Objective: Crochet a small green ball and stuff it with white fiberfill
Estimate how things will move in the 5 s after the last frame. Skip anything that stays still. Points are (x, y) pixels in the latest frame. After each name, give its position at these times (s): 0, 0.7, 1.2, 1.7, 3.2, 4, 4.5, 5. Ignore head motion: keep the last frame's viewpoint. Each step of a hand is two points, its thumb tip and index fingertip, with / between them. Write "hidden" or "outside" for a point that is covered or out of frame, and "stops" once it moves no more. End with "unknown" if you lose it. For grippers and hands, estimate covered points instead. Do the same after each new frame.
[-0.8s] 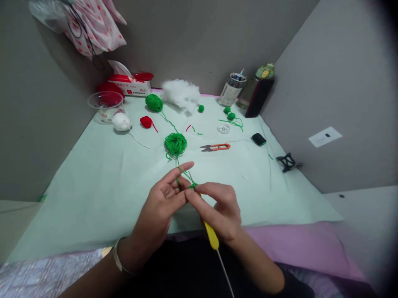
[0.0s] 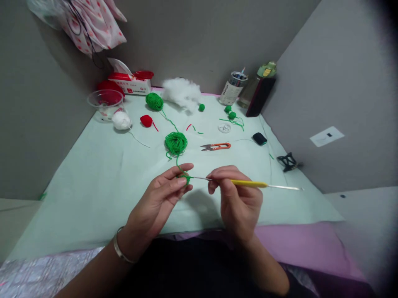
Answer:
yellow-handled crochet hook: (246, 184) (238, 175) (246, 203) (228, 218) (234, 173) (236, 173) (248, 197) (225, 225)
small green crochet piece: (186, 180) (192, 188) (192, 187) (193, 192) (191, 187) stops
right hand: (218, 178)/(208, 177) (218, 176)/(208, 180) (211, 194)/(198, 193) (199, 194)/(189, 189) (220, 172)/(211, 177) (220, 172)/(211, 177) (216, 189)/(204, 189) (198, 197)/(190, 191)

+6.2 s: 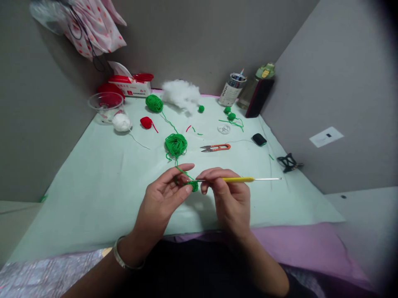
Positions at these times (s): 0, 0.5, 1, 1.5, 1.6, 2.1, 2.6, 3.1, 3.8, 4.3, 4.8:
yellow-handled crochet hook: (237, 180) (246, 191) (245, 202) (248, 192) (241, 185) (241, 178) (213, 222) (244, 186) (244, 186) (244, 188) (249, 203)
left hand: (194, 184)/(192, 168) (192, 185)/(193, 171) (192, 187)/(192, 170) (192, 181)/(194, 168) (194, 183)/(193, 164) (190, 184)/(190, 165) (196, 182)/(197, 167) (192, 178)/(189, 174) (194, 181)/(188, 179) (191, 179)/(188, 180) (195, 184)/(191, 180)
right hand: (215, 178)/(205, 178) (219, 186)/(207, 188) (212, 193)/(199, 192) (218, 186)/(207, 185) (215, 183)/(205, 185) (219, 178)/(211, 181) (194, 194)/(186, 185) (217, 182)/(208, 182) (218, 181)/(209, 182) (217, 183)/(207, 182) (217, 191)/(208, 187)

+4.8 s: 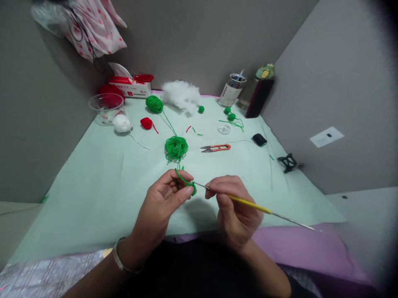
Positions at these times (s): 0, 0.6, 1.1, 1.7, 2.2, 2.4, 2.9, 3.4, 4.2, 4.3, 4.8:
yellow-handled crochet hook: (249, 204) (237, 185) (239, 175) (233, 224) (221, 217) (248, 187) (238, 178) (250, 192) (246, 209) (245, 211) (216, 224)
left hand: (194, 185)/(191, 180) (197, 185)/(186, 157) (193, 182)/(189, 159) (197, 182)/(196, 164) (199, 182)/(193, 160) (194, 178)/(196, 166) (198, 186)/(197, 167) (194, 185)/(195, 170) (198, 185)/(198, 166) stops
right hand: (216, 192)/(208, 188) (213, 181)/(206, 181) (220, 175)/(210, 181) (201, 198)/(193, 192) (196, 195)/(189, 186) (217, 183)/(207, 179) (218, 177)/(208, 179) (221, 189)/(209, 188) unknown

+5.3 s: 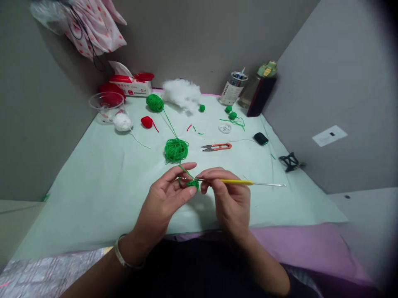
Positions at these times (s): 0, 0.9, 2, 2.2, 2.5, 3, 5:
yellow-handled crochet hook: (236, 182) (242, 201) (230, 202) (217, 221) (243, 191) (242, 181) hidden
left hand: (198, 186)/(195, 166) (192, 184)/(193, 170) (195, 183)/(192, 164) (197, 181)/(196, 166) (189, 177)/(191, 166) (192, 182)/(198, 165) (197, 187)/(193, 165)
right hand: (211, 178)/(202, 177) (212, 191)/(200, 192) (201, 191)/(191, 186) (195, 196)/(189, 187) (219, 186)/(210, 184) (220, 179)/(212, 180) unknown

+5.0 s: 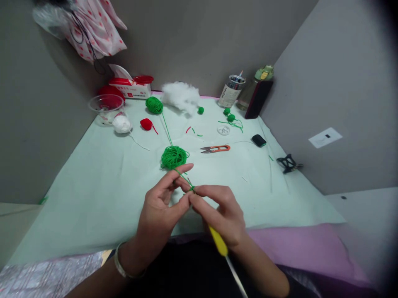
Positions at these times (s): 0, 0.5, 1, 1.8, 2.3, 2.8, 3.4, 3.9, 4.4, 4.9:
yellow-handled crochet hook: hidden (237, 199) (242, 192) (238, 189) (234, 187) (237, 176) (247, 216) (243, 212) (239, 209) (222, 216)
small green crochet piece: (192, 190) (193, 191) (186, 185) (194, 190) (197, 191) (195, 191) (193, 190) stops
left hand: (196, 189)/(192, 167) (195, 187)/(194, 170) (189, 179)/(193, 169) (197, 184)/(198, 166) (199, 187)/(200, 172) (194, 185)/(197, 172) (193, 183)/(198, 174) (195, 187)/(195, 173) (192, 183)/(195, 169) (196, 184)/(194, 167)

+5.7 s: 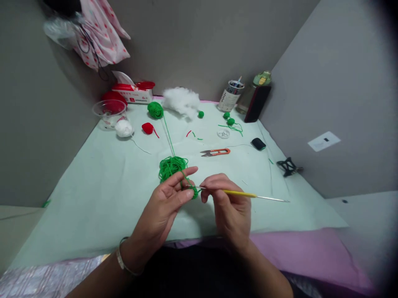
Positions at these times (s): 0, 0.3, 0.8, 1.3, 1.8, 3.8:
yellow-handled crochet hook: (239, 194) (238, 183) (231, 199) (279, 174) (307, 175) (276, 173)
small green crochet piece: (194, 192) (189, 198) (196, 198) (272, 188) (321, 183) (257, 184)
loose green yarn bundle: (173, 170) (173, 170) (173, 170) (157, 173) (155, 159) (106, 144)
left hand: (197, 189)/(196, 169) (193, 191)/(202, 176) (202, 199)/(201, 184) (171, 178)/(165, 174) (149, 160)/(149, 145) (179, 168)/(195, 155)
right hand: (213, 188)/(206, 187) (221, 181)/(212, 185) (207, 196)/(200, 195) (275, 177)/(267, 178) (319, 172)/(314, 172) (269, 175)/(264, 175)

